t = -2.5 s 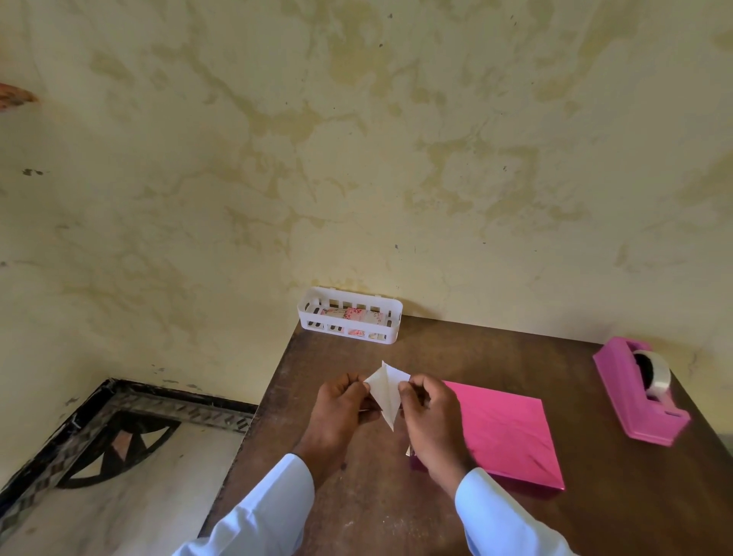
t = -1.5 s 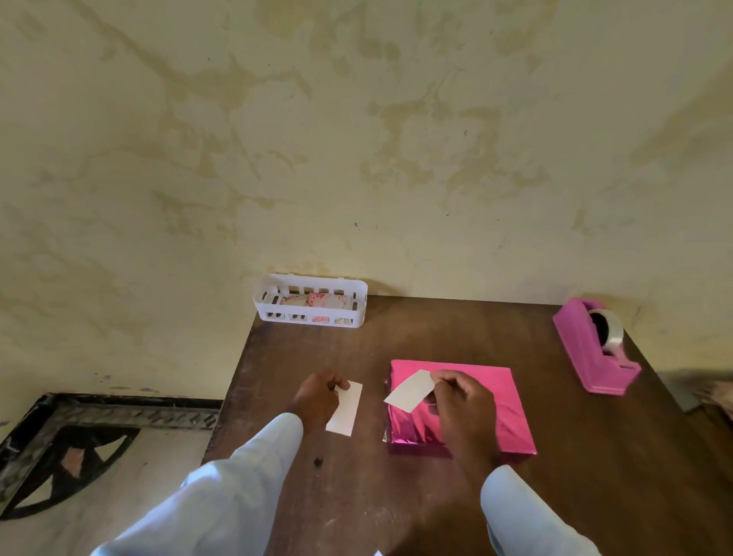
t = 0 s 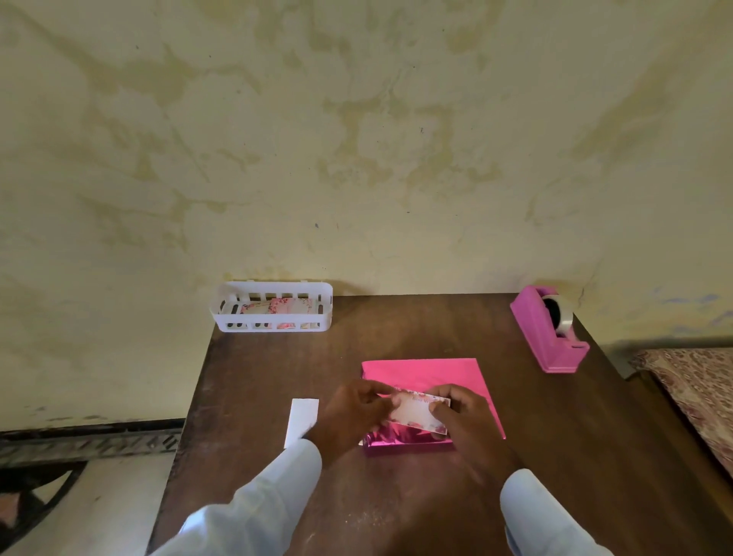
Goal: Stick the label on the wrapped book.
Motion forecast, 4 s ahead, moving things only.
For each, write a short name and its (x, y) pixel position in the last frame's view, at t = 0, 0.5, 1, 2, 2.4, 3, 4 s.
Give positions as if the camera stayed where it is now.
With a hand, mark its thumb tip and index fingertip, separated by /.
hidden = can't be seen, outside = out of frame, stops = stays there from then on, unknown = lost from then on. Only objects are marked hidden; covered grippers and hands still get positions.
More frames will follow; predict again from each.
floral-bordered label: (418, 412) (418, 396) (416, 395) (417, 399) (417, 401) (416, 403) (420, 380)
left hand: (396, 399)/(394, 401) (412, 388)/(416, 399) (412, 387)/(413, 385) (409, 385)/(411, 383) (409, 390)/(411, 387) (406, 390)/(407, 386) (416, 432)/(395, 410)
right hand: (432, 405)/(424, 399) (452, 387)/(452, 382) (453, 379)/(452, 374) (450, 379)/(447, 383) (449, 381)/(447, 385) (449, 383)/(447, 385) (436, 420)/(446, 410)

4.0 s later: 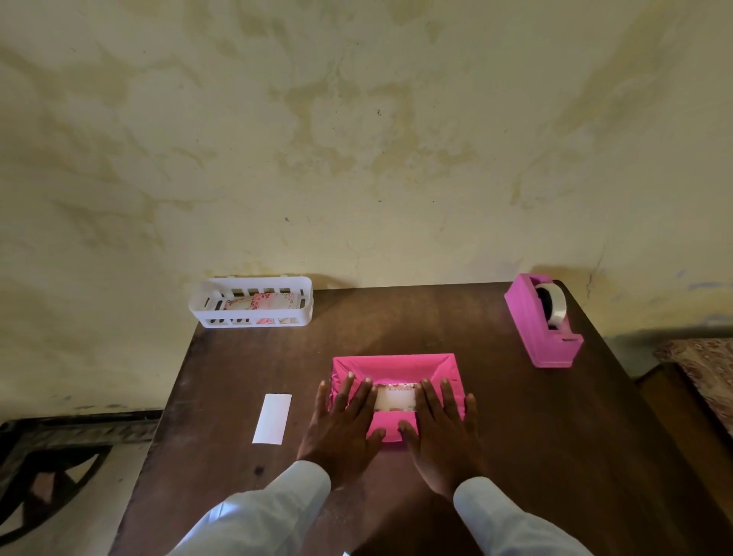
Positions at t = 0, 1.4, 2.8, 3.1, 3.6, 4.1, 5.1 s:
pink wrapped book: (397, 399) (397, 399) (418, 358) (417, 359) (417, 362) (419, 367) (416, 371)
left hand: (380, 430)/(365, 407) (347, 401)/(314, 374) (369, 336)/(375, 351) (378, 341)/(367, 349) (377, 345)/(365, 347) (372, 356)/(374, 367) (282, 429)/(250, 420)
right hand: (402, 418)/(420, 407) (443, 397)/(473, 380) (478, 340)/(463, 351) (472, 343)/(461, 345) (471, 349)/(462, 349) (473, 354)/(464, 355) (295, 423)/(295, 403)

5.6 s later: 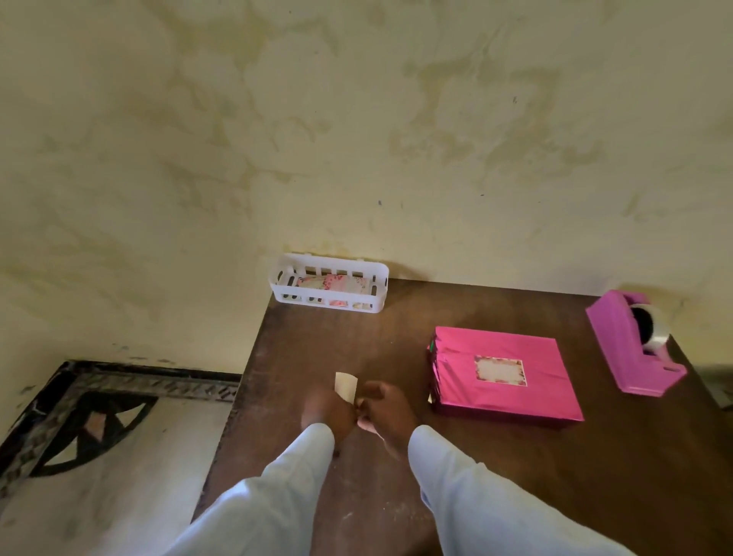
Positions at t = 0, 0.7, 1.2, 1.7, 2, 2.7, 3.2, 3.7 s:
white backing paper: (346, 390) (523, 352) outside outside outside outside outside (661, 424)
left hand: (352, 405)/(336, 390) (514, 373)/(512, 362) (695, 393)/(717, 380) outside outside outside (723, 406)/(723, 400) (636, 412)/(632, 408)
right hand: (358, 408)/(356, 391) (522, 356)/(517, 351) outside outside outside outside outside (675, 428)/(668, 429)

